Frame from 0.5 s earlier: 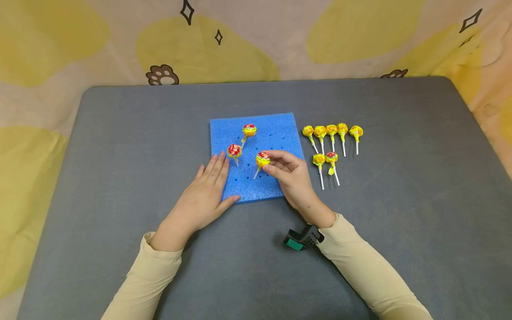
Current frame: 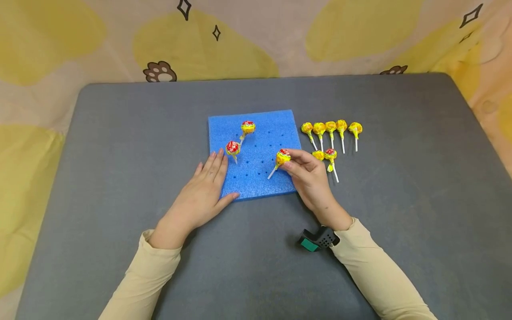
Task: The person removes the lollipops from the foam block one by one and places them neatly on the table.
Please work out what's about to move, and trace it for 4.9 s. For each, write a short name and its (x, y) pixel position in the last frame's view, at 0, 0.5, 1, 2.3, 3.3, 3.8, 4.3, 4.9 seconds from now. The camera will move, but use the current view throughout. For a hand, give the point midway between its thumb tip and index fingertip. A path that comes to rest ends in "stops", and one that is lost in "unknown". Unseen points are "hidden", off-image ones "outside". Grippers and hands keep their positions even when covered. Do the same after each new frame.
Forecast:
yellow and red wrapped lollipop: (281, 161) (282, 165) (320, 146) (350, 153) (343, 159) stops
right hand: (282, 157) (284, 160) (323, 142) (352, 147) (342, 152) (341, 154) (343, 154) (345, 156)

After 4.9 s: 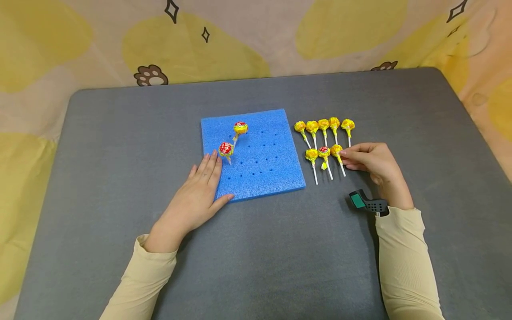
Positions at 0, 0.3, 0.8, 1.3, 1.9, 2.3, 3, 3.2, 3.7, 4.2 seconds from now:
right hand: (338, 153) (340, 152) (342, 151) (342, 150) (325, 145) (304, 143) (273, 140) (264, 138) (241, 134) (239, 128)

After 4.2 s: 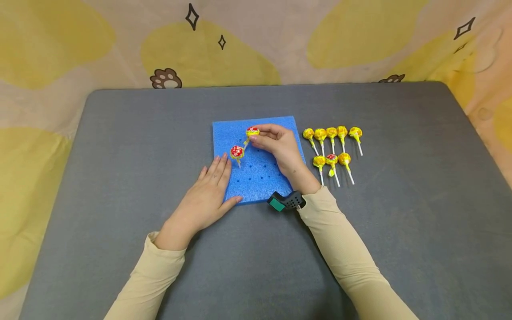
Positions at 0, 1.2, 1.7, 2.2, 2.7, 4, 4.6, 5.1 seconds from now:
yellow and red wrapped lollipop: (252, 134) (257, 132) (259, 132) (263, 139) (269, 148) (278, 160) (291, 154) (315, 142)
right hand: (250, 132) (257, 129) (260, 128) (265, 135) (270, 145) (279, 156) (293, 149) (318, 138)

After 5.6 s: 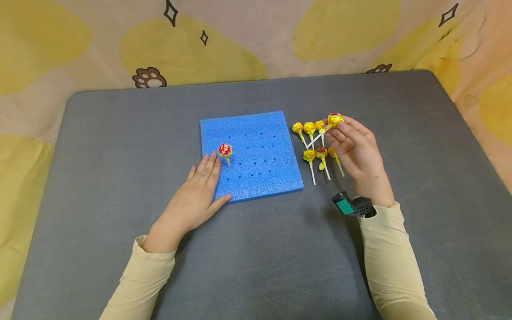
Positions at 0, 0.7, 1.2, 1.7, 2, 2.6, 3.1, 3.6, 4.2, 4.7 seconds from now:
yellow and red wrapped lollipop: (330, 124) (361, 124) (353, 144) (344, 149) stops
right hand: (333, 120) (365, 119) (352, 136) (343, 143) (340, 144) (342, 146) (349, 145) (353, 142) (330, 140) (297, 145)

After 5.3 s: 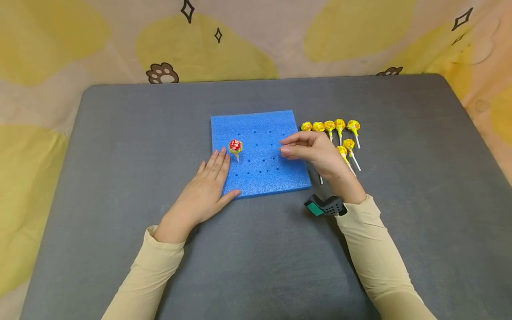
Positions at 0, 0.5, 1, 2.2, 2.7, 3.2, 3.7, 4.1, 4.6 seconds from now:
yellow and red wrapped lollipop: (236, 148) (236, 148) (236, 148) (240, 146) (242, 144) (246, 141) (251, 145) (258, 150) (264, 152)
right hand: (280, 147) (250, 146) (237, 144) (237, 147) (239, 144) (243, 141) (248, 145) (255, 149) (263, 152)

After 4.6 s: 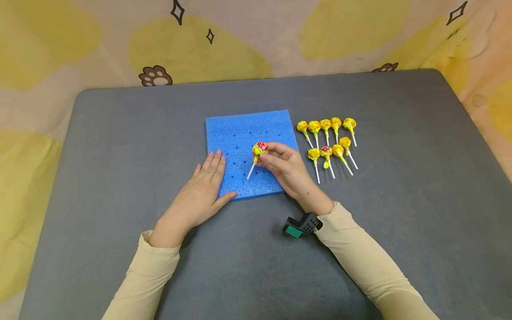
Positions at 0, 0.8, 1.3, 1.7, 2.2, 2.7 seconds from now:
yellow and red wrapped lollipop: (258, 153) (279, 142) (324, 130) (345, 130) (362, 141) (355, 146)
right hand: (258, 153) (281, 142) (323, 131) (346, 129) (360, 138) (353, 144)

